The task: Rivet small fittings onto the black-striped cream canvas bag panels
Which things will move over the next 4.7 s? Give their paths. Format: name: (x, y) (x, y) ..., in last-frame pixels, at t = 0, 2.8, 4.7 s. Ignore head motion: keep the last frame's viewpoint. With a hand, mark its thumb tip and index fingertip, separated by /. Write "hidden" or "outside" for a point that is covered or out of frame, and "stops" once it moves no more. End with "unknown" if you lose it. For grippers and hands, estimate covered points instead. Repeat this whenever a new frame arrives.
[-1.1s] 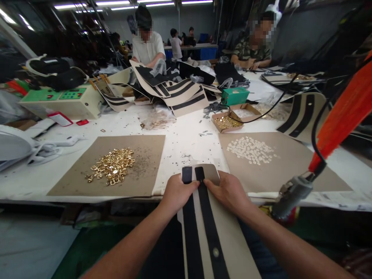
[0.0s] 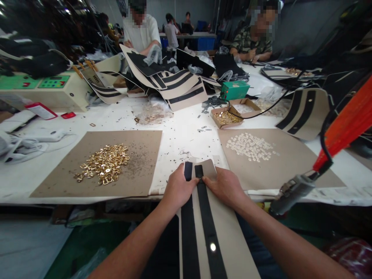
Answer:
grey electric screwdriver on orange strap: (292, 195) (285, 191) (294, 201)
left hand: (196, 179)/(194, 169) (201, 186)/(202, 176) (203, 189)/(200, 178)
right hand: (206, 176)/(208, 172) (274, 193)/(279, 189) (220, 178)/(220, 181)

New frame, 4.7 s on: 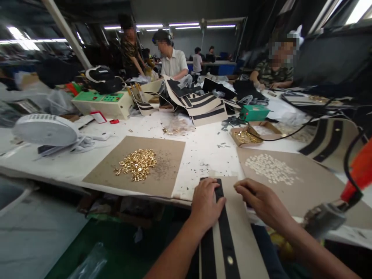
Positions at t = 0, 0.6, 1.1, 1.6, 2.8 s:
black-striped cream canvas panel with gold stud: (228, 232) (226, 224) (224, 223) (230, 241) (227, 236)
grey electric screwdriver on orange strap: (321, 221) hidden hidden hidden (246, 160)
left hand: (223, 199)/(221, 187) (228, 206)/(220, 189) (229, 208)/(221, 191) (223, 199)/(222, 188) (223, 198)/(223, 186)
right hand: (243, 189)/(242, 193) (220, 195)/(221, 197) (224, 194)/(223, 189) unknown

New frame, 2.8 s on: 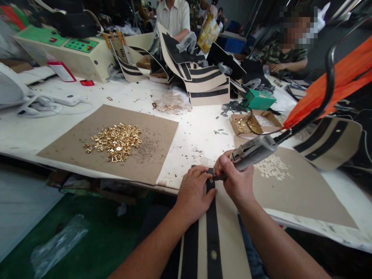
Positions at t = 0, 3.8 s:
grey electric screwdriver on orange strap: (249, 153) (268, 200)

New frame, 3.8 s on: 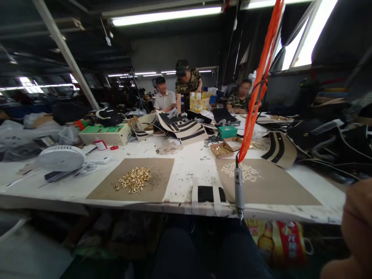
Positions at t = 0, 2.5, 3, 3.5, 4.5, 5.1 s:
black-striped cream canvas panel: hidden (182, 121) (189, 144) (181, 242) (167, 234) (172, 236)
small gold metal fitting: hidden hidden hidden hidden (146, 183) (164, 185)

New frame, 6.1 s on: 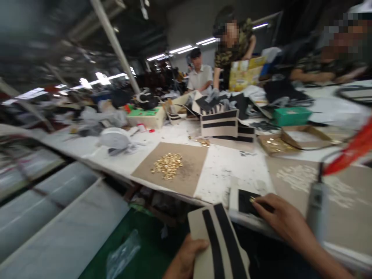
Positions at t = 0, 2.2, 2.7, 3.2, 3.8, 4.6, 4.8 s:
black-striped cream canvas panel: (218, 248) hidden hidden (219, 254) (232, 258) (256, 266) (254, 248)
small gold metal fitting: (252, 199) (239, 192) (242, 191) (243, 195) (248, 198) hidden hidden
right hand: (255, 202)/(257, 204) (245, 194)/(241, 199) (247, 196)/(244, 199) (245, 196)/(244, 197) (252, 210)/(245, 206) (252, 205)/(253, 210) (253, 196)/(253, 200)

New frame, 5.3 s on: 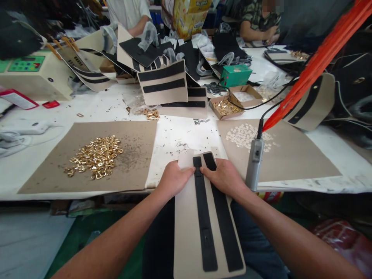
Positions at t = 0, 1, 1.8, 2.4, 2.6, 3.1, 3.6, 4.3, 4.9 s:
black-striped cream canvas panel: (208, 217) (205, 213) (204, 201) (201, 180) (202, 171) (206, 210) (206, 222) (207, 224) (205, 217)
small translucent white washer: hidden hidden hidden (260, 148) (261, 145) (294, 145) (196, 168) stops
left hand: (194, 168)/(194, 165) (193, 166)/(192, 163) (200, 174)/(196, 164) (197, 173)/(192, 163) (194, 171)/(190, 161) (199, 178)/(197, 168) (200, 181)/(198, 171) (201, 180)/(198, 169) (200, 178)/(198, 169)
right hand: (202, 168)/(204, 171) (201, 167)/(203, 167) (247, 171)/(243, 161) (265, 149)/(261, 147) (262, 145)/(264, 145) (294, 145)/(281, 151) (198, 169)/(198, 173) (208, 167)/(206, 163) (247, 163)/(245, 163)

